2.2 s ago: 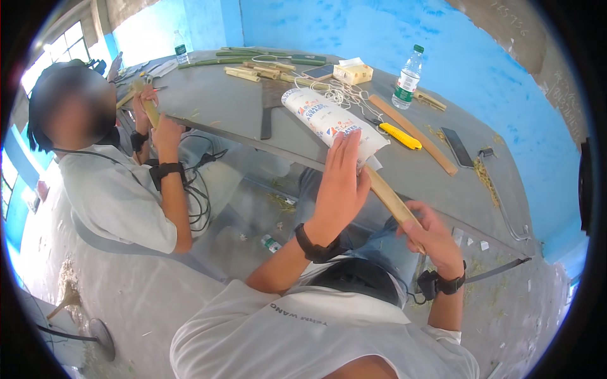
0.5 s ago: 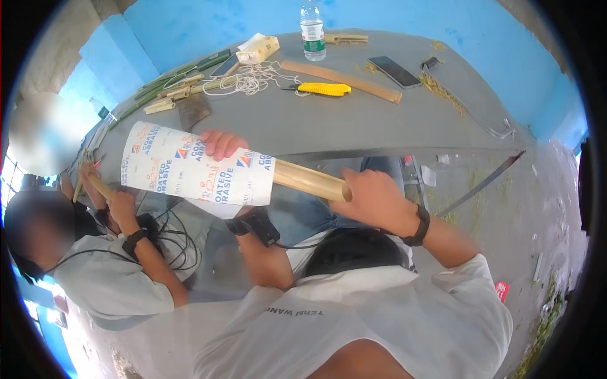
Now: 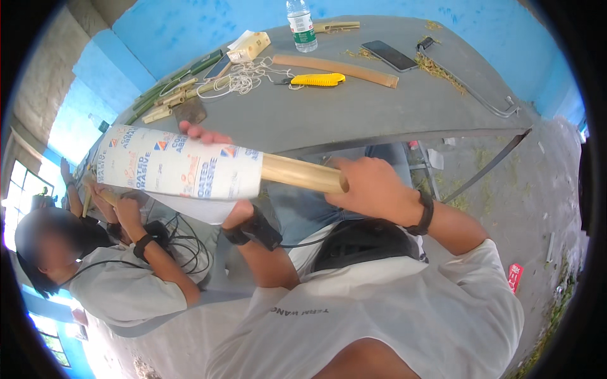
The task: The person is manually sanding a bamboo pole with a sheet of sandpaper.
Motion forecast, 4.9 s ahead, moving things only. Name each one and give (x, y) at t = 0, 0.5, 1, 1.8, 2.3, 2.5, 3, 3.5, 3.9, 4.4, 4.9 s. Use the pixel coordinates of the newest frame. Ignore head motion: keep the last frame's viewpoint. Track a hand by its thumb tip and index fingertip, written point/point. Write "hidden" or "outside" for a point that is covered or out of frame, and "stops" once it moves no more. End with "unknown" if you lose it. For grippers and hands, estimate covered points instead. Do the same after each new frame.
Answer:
tan bamboo pole: (271, 168) (309, 169) (309, 153) (279, 94) (271, 99) (266, 101) (260, 110) (248, 111) (280, 105) (284, 108) (266, 114)
white printed sandpaper sheet: (180, 166) (210, 161) (211, 149) (199, 80) (188, 92) (193, 93) (196, 102) (163, 117) (205, 95) (195, 110) (183, 126)
left hand: (162, 170)/(184, 125) (184, 163)/(200, 121) (182, 142)/(203, 109) (178, 82)/(203, 70) (182, 83)/(203, 73) (185, 87)/(203, 79) (166, 100)/(188, 89) (159, 102)/(179, 91) (183, 92)/(203, 84) (178, 93)/(195, 85) (178, 103)/(191, 94)
right hand: (331, 193)/(344, 177) (331, 189)/(347, 173) (328, 174)/(343, 155) (314, 118)/(347, 118) (320, 120)/(354, 122) (315, 125)/(351, 128) (304, 131)/(341, 131) (316, 130)/(353, 129) (319, 125)/(356, 128) (323, 130)/(360, 133) (318, 135)/(354, 136)

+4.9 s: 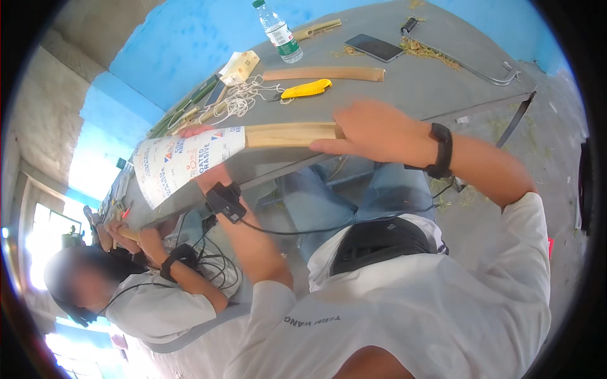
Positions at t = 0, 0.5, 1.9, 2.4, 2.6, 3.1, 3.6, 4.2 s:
tan bamboo pole: (258, 135) (268, 136) (276, 129) (279, 117) (262, 112) (264, 119) (306, 97) (328, 112)
white printed sandpaper sheet: (188, 159) (191, 161) (189, 140) (196, 131) (176, 129) (176, 138) (189, 94) (235, 67)
left hand: (179, 139)/(189, 129) (178, 135)/(185, 129) (189, 124)/(202, 112) (202, 108)/(217, 94) (177, 105)/(187, 84) (178, 112)/(192, 92) (190, 94)/(208, 64) (255, 56)/(276, 41)
right hand: (307, 147)/(347, 140) (313, 153)/(349, 138) (304, 152)/(341, 140) (303, 140)/(338, 132) (305, 135)/(329, 116) (326, 139)/(340, 127) (309, 121)/(329, 102) (340, 62)/(335, 58)

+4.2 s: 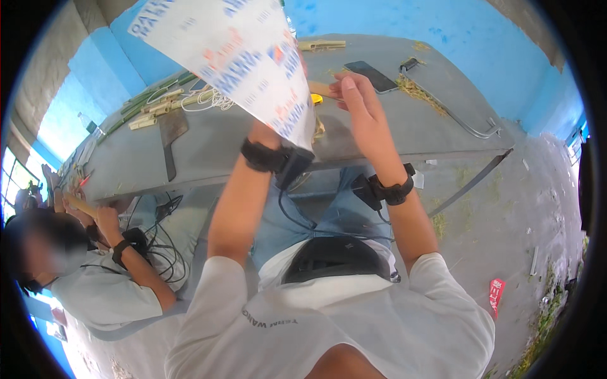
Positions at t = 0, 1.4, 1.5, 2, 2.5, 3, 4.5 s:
tan bamboo pole: (317, 127) (256, 90) (242, 116) (297, 137) (275, 132) (266, 121) (262, 152)
white printed sandpaper sheet: (242, 59) (320, 89) (317, 103) (350, 108) (367, 104) (358, 91) (355, 80)
left hand: (266, 53)/(289, 45) (233, 41)/(198, 13) (234, 105)/(209, 86) (247, 166)/(248, 157) (177, 162)/(188, 131) (122, 166)/(139, 188) (261, 181)/(250, 176)
right hand: (343, 83)/(337, 78) (312, 90)/(285, 62) (312, 108)/(282, 85) (352, 119)/(327, 101) (360, 114)/(334, 94) (343, 98)/(325, 84) (330, 118)/(319, 95)

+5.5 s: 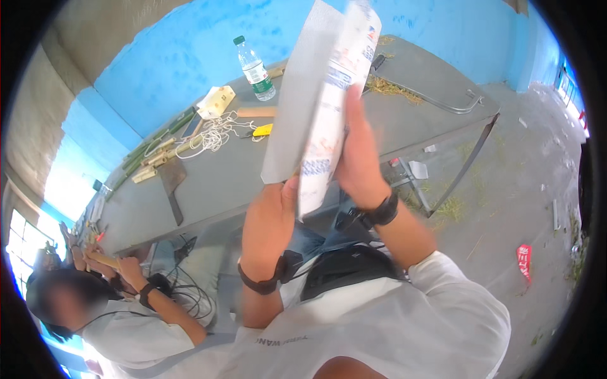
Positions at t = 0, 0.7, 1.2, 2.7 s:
tan bamboo pole: (300, 172) (328, 173) (328, 175) (354, 153)
white printed sandpaper sheet: (324, 104) (373, 90) (376, 101) (419, 88)
left hand: (292, 187)/(285, 188) (306, 197)/(303, 210) (327, 191)/(312, 198) (322, 201)/(300, 197)
right hand: (353, 91)/(322, 89) (387, 93)/(347, 108) (398, 94)/(358, 113) (433, 91)/(400, 93)

